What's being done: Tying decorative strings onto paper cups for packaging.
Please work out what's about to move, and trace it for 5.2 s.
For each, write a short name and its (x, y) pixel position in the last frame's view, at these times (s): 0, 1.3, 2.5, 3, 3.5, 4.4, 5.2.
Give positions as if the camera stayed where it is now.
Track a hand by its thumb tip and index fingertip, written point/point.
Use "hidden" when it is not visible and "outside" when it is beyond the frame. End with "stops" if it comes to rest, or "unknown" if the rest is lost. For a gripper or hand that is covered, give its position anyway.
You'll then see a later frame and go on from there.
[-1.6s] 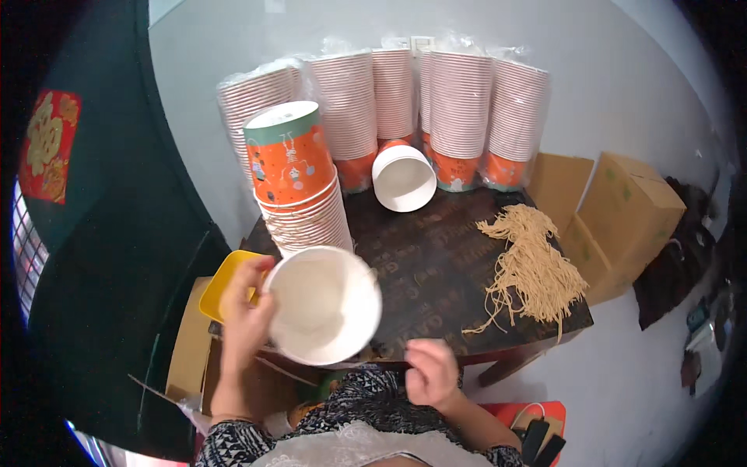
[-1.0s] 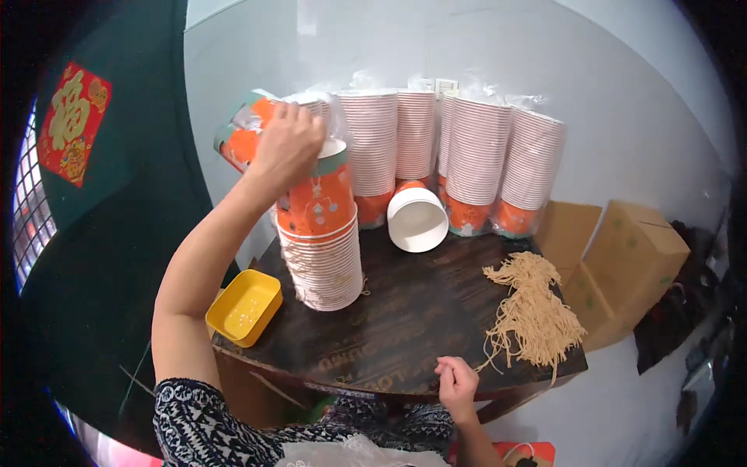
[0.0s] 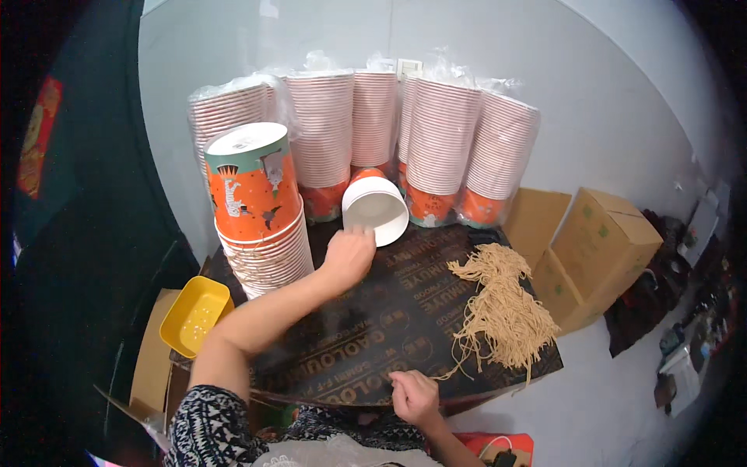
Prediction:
orange printed paper cup: (376, 216) (381, 264) (379, 314) (379, 314) (370, 309) (362, 313) (362, 312)
tan twine string: hidden hidden (457, 360) (456, 357) (424, 353) (431, 366) (427, 367)
left hand: (361, 247)/(360, 243) (342, 253)/(348, 233) (306, 279)/(315, 277) (304, 324)/(307, 309) (349, 348)/(358, 332) (341, 352)/(339, 357) (321, 343)/(320, 350)
right hand: (398, 382)/(394, 375) (398, 380)/(396, 372) (469, 368)/(472, 365) (462, 374)/(465, 373) (378, 382)/(379, 377) (385, 371)/(388, 375) (382, 364)/(388, 370)

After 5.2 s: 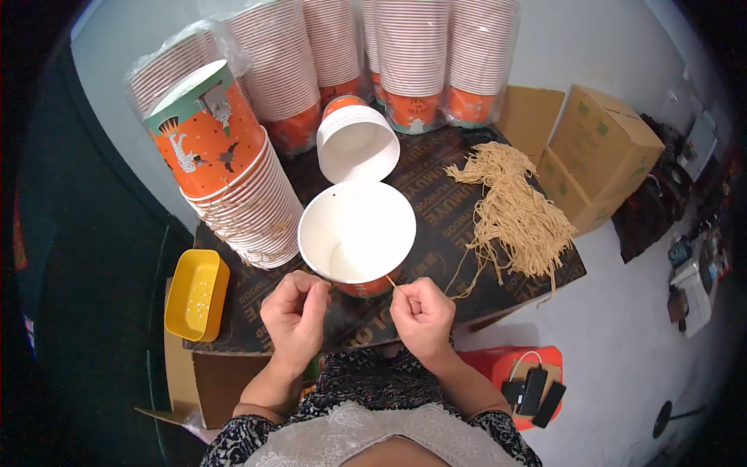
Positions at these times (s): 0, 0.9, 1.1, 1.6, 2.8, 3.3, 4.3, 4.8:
orange printed paper cup: (357, 237) (345, 234) (341, 240) (337, 240) (349, 239) stops
tan twine string: (445, 288) (450, 281) (445, 277) (410, 271) (406, 252) stops
left hand: (319, 284)/(321, 292) (373, 271)/(371, 269) (376, 267)/(366, 271) (393, 265)/(385, 270) (393, 266)/(390, 265) stops
right hand: (394, 293)/(402, 299) (389, 275)/(396, 279) (388, 279)/(394, 278) (417, 275)/(414, 267) (401, 265)/(407, 260) (404, 269)/(408, 261) (405, 264)/(411, 256) (399, 263)/(405, 258)

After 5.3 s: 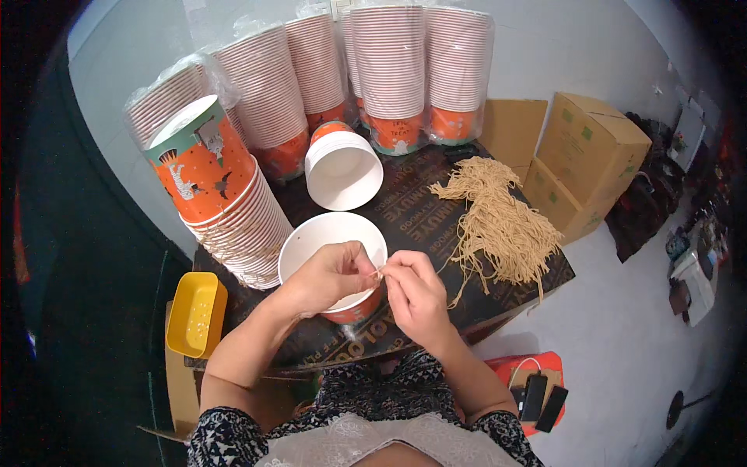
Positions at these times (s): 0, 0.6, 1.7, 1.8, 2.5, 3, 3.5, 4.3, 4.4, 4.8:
orange printed paper cup: (334, 257) (334, 258) (334, 255) (336, 257) (338, 256) (341, 255) (348, 256) (365, 268) (370, 267) (373, 271)
tan twine string: (384, 273) (380, 273) (384, 285) (383, 286) (376, 286) (377, 284) (398, 296) (442, 255) (441, 244) (433, 244)
left hand: (372, 284)/(370, 278) (366, 284)/(361, 277) (359, 272)/(358, 267) (359, 279)/(359, 273) (367, 284)/(364, 277) (365, 281)/(363, 273) (365, 288)/(363, 284) (301, 264)/(331, 249) (305, 266)/(336, 248) (339, 317)/(342, 310)
right hand: (385, 281)/(386, 271) (385, 273)/(379, 261) (390, 287)/(392, 284) (388, 284)/(391, 282) (377, 286)/(380, 283) (378, 286)/(374, 286) (392, 299)/(398, 291) (447, 255)/(443, 261) (449, 244)/(444, 250) (445, 248)/(440, 255)

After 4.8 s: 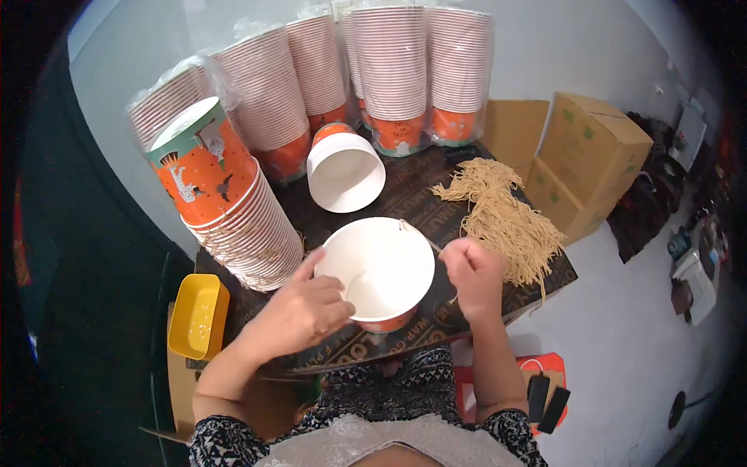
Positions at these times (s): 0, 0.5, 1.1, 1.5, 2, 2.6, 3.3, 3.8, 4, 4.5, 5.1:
orange printed paper cup: (375, 273) (339, 264) (339, 267) (339, 267) (340, 267) (338, 267) (336, 260) (334, 261) stops
tan twine string: (435, 246) (393, 260) (411, 256) (397, 260) (398, 256) (394, 252) (389, 248) (387, 248) (385, 246) (368, 271) (373, 256)
left hand: (341, 320)/(344, 313) (364, 315)/(364, 300) (374, 346)/(373, 346) (370, 355)/(366, 353) (332, 323)/(331, 324) (326, 318)/(324, 319) (355, 305)/(359, 299) (362, 304)/(355, 308) (366, 301)/(363, 303) (371, 299)/(366, 300) (368, 291)/(368, 295)
right hand: (447, 250)/(443, 257) (427, 273)/(419, 292) (427, 267)/(421, 282) (384, 339)/(377, 320) (384, 319)/(392, 327) (373, 317)/(383, 322) (368, 310)/(375, 310) (369, 312)/(372, 309) (388, 304)/(388, 292) (379, 293)/(376, 285) (376, 293)/(376, 284)

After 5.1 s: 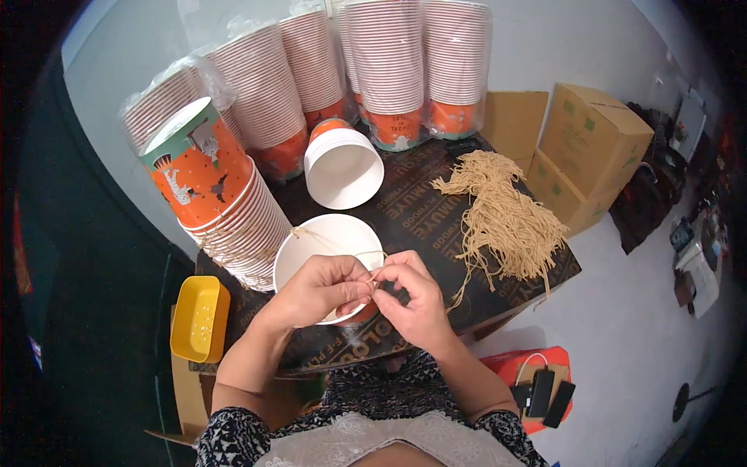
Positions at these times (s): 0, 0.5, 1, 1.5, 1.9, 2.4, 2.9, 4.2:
orange printed paper cup: (329, 262) (334, 262) (336, 262) (331, 260) (337, 261) (342, 258) stops
left hand: (369, 289)/(369, 293) (370, 293)/(366, 289) (370, 293)/(366, 289) (374, 283)/(370, 285) (370, 294)/(367, 290) (364, 293)/(363, 284) (364, 295)/(359, 286) (360, 305)/(356, 301)

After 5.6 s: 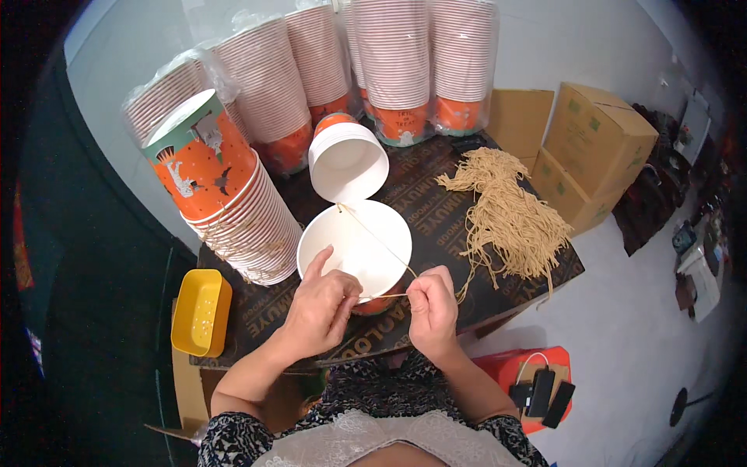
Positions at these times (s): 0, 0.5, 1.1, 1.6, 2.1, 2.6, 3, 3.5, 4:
orange printed paper cup: (355, 255) (363, 249) (168, 291) (131, 128) (173, 128) (202, 152) stops
tan twine string: (397, 257) (396, 291) hidden hidden hidden hidden hidden hidden hidden
left hand: (352, 297)/(351, 298) (320, 261)/(306, 272) (107, 282)/(106, 276) (196, 86)/(192, 84) (257, 126)/(252, 123) (338, 212)/(327, 197) (325, 191)/(315, 190) (323, 193)/(318, 194) (324, 200)/(312, 190)
right hand: (411, 286)/(414, 288) (376, 323)/(379, 318) (437, 295)/(429, 293) (433, 303)/(426, 302) (422, 313)/(418, 308) (414, 253)/(412, 246) (391, 173)/(397, 162) (391, 173)/(396, 173) (389, 184)/(389, 160)

